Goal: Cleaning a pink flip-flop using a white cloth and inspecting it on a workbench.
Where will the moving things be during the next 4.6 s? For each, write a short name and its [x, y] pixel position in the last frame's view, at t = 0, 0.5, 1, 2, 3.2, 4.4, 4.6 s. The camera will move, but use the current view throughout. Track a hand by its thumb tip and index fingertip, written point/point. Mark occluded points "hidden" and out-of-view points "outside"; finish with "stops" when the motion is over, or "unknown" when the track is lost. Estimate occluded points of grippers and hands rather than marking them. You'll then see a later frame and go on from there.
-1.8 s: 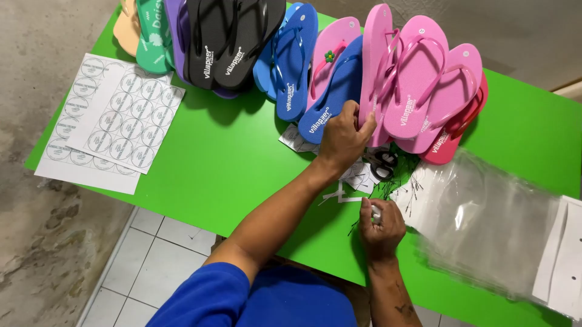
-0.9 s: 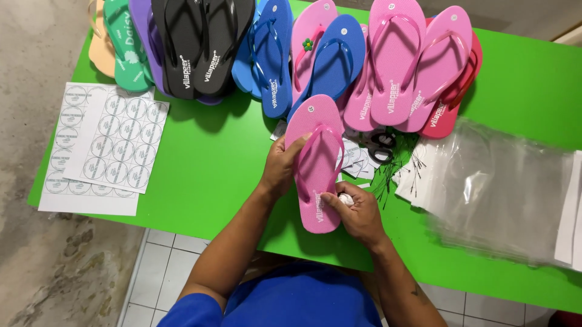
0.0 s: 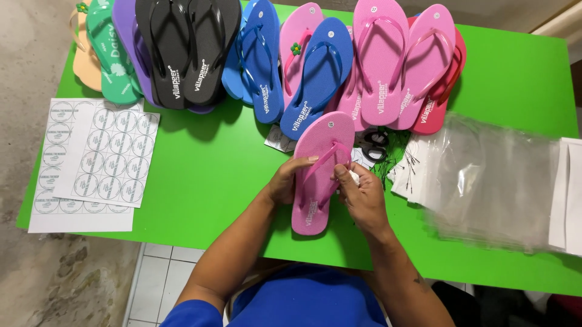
pink flip-flop: [319, 173] [319, 173] [317, 170] [307, 165] [309, 169] [315, 164] [315, 164]
white cloth: [353, 178] [355, 172] [358, 165] [327, 195] [324, 191] [340, 159] [330, 164]
left hand: [319, 159]/[327, 154] [321, 155]/[324, 155] [315, 153]/[317, 153] [301, 141]/[313, 148] [298, 136]/[319, 140] [306, 141]/[325, 159] [311, 144]/[327, 166]
right hand: [337, 167]/[333, 179] [345, 144]/[347, 134] [355, 159]/[358, 155] [339, 177]/[314, 189] [329, 195]/[321, 183] [340, 160]/[342, 146] [335, 160]/[331, 153]

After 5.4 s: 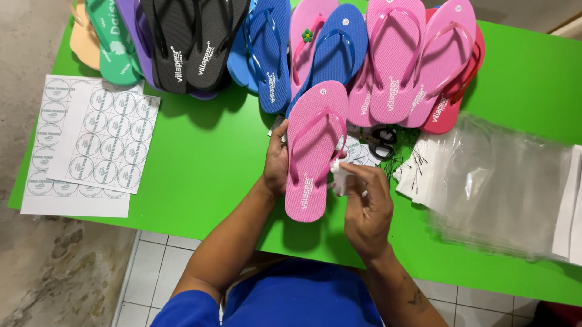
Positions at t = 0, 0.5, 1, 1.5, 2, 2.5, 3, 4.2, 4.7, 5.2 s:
pink flip-flop: [314, 151] [339, 140] [362, 110] [369, 128] [378, 126] [388, 119] [381, 122] [368, 125] [383, 115] [381, 105]
white cloth: [341, 176] [397, 160] [408, 85] [378, 103] [387, 96] [458, 62] [431, 73] [439, 67] [439, 64] [412, 69]
left hand: [289, 120]/[328, 128] [337, 122]/[343, 119] [380, 115]/[373, 103] [383, 131]/[382, 108] [391, 132]/[396, 112] [402, 136]/[401, 120] [399, 134]/[393, 123] [368, 116]/[376, 114] [398, 126]/[398, 116] [382, 120]/[390, 106]
right hand: [353, 180]/[344, 164] [402, 157]/[394, 146] [403, 84]/[420, 73] [373, 106]/[380, 96] [383, 96]/[386, 85] [450, 59]/[469, 60] [424, 69]/[436, 66] [434, 62]/[447, 64] [436, 60]/[447, 60] [414, 69]/[422, 62]

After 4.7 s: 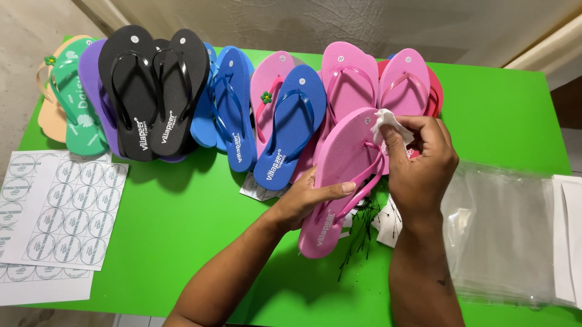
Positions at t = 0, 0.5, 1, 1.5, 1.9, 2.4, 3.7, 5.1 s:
pink flip-flop: [342, 179] [338, 171] [338, 173] [334, 172] [335, 170] [335, 166] [335, 147] [319, 145]
white cloth: [389, 126] [361, 135] [352, 134] [336, 157] [339, 147] [341, 147] [341, 164] [331, 149]
left hand: [357, 191]/[358, 178] [340, 186]/[347, 170] [346, 196]/[352, 173] [343, 193]/[347, 163] [343, 188]/[348, 157] [349, 191]/[350, 149] [343, 184]/[337, 144] [323, 168]/[321, 147]
right hand: [385, 123]/[396, 122] [362, 135]/[370, 128] [352, 140]/[359, 136] [343, 152]/[343, 148] [339, 153]/[343, 147] [344, 152]/[346, 150] [337, 171]/[347, 163] [329, 152]/[330, 142]

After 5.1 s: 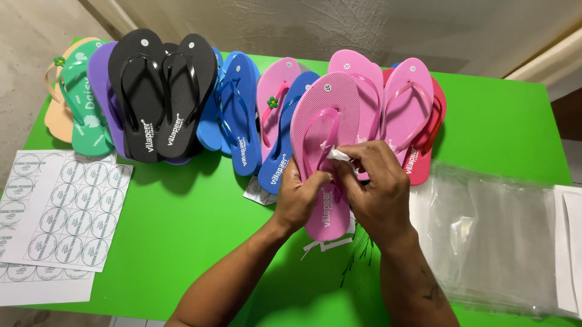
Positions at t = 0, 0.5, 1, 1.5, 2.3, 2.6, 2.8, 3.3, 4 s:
pink flip-flop: [326, 150] [337, 161] [352, 169] [363, 179] [319, 149] [325, 152] [333, 159] [346, 166] [346, 169]
white cloth: [338, 154] [369, 139] [390, 132] [400, 136] [349, 149] [348, 154] [363, 146] [414, 128] [381, 136]
left hand: [329, 173]/[327, 152] [344, 187]/[341, 169] [350, 199]/[352, 182] [353, 211]/[360, 199] [327, 168]/[324, 150] [335, 177]/[330, 158] [343, 185]/[337, 166] [363, 199]/[357, 180] [360, 200]/[355, 180]
right hand: [336, 157]/[338, 147] [366, 141]/[375, 140] [385, 131]/[399, 134] [393, 134]/[408, 138] [343, 161]/[353, 151] [344, 157]/[349, 150] [358, 148]/[364, 144] [405, 128]/[420, 130] [379, 138]/[386, 136]

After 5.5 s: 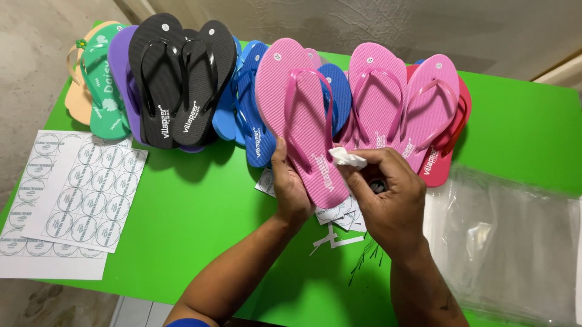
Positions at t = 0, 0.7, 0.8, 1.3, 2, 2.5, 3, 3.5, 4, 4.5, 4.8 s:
pink flip-flop: [302, 123] [277, 113] [268, 116] [271, 123] [303, 116] [320, 125] [329, 128] [323, 126] [336, 137] [292, 112] [286, 113]
white cloth: [346, 158] [324, 179] [329, 173] [331, 160] [362, 147] [349, 157] [350, 148] [368, 146] [368, 148] [344, 160] [353, 156]
left hand: [282, 140]/[302, 117] [266, 143]/[290, 119] [264, 145]/[277, 118] [272, 159]/[278, 131] [294, 151]/[291, 136] [334, 149]/[318, 130] [341, 153]/[327, 129] [334, 155]/[321, 135] [350, 163]/[336, 145] [311, 145]/[291, 123] [304, 141]/[279, 120]
right hand: [344, 163]/[351, 157] [324, 186]/[322, 177] [330, 179]/[330, 169] [328, 163]/[333, 160] [355, 152]/[359, 139] [351, 161]/[349, 151] [348, 153]/[353, 150] [364, 147]/[374, 148] [365, 148]/[375, 150] [343, 166]/[350, 166] [354, 161]/[358, 161]

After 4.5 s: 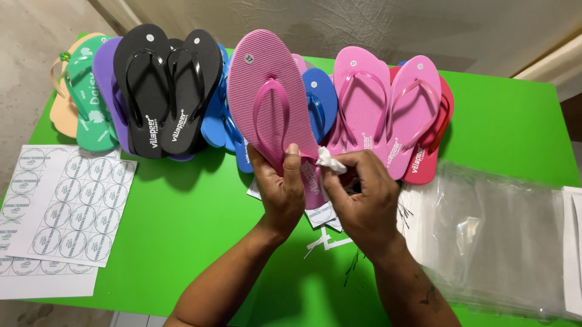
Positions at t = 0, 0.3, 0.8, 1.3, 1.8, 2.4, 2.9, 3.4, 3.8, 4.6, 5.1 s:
pink flip-flop: [277, 116] [272, 118] [255, 115] [243, 125] [237, 127] [316, 140] [364, 170] [359, 165] [356, 153] [360, 154] [366, 158]
white cloth: [330, 162] [340, 157] [316, 169] [304, 178] [323, 162] [369, 152] [421, 134] [378, 144] [341, 176] [383, 148] [399, 142]
left hand: [298, 149]/[277, 127] [290, 145]/[265, 125] [280, 132]/[267, 116] [240, 148]/[267, 127] [221, 158]/[255, 121] [310, 148]/[322, 141] [362, 201]/[367, 165] [358, 199]/[367, 162] [355, 185]/[364, 145] [358, 190]/[366, 154] [363, 197]/[366, 156]
right hand: [329, 167]/[336, 167] [340, 162]/[344, 162] [315, 176]/[320, 170] [301, 185]/[306, 180] [320, 166]/[326, 167] [367, 152]/[379, 148] [419, 131]/[433, 131] [374, 143]/[384, 142] [342, 179]/[342, 172] [379, 148]/[397, 143] [395, 138]/[412, 134]

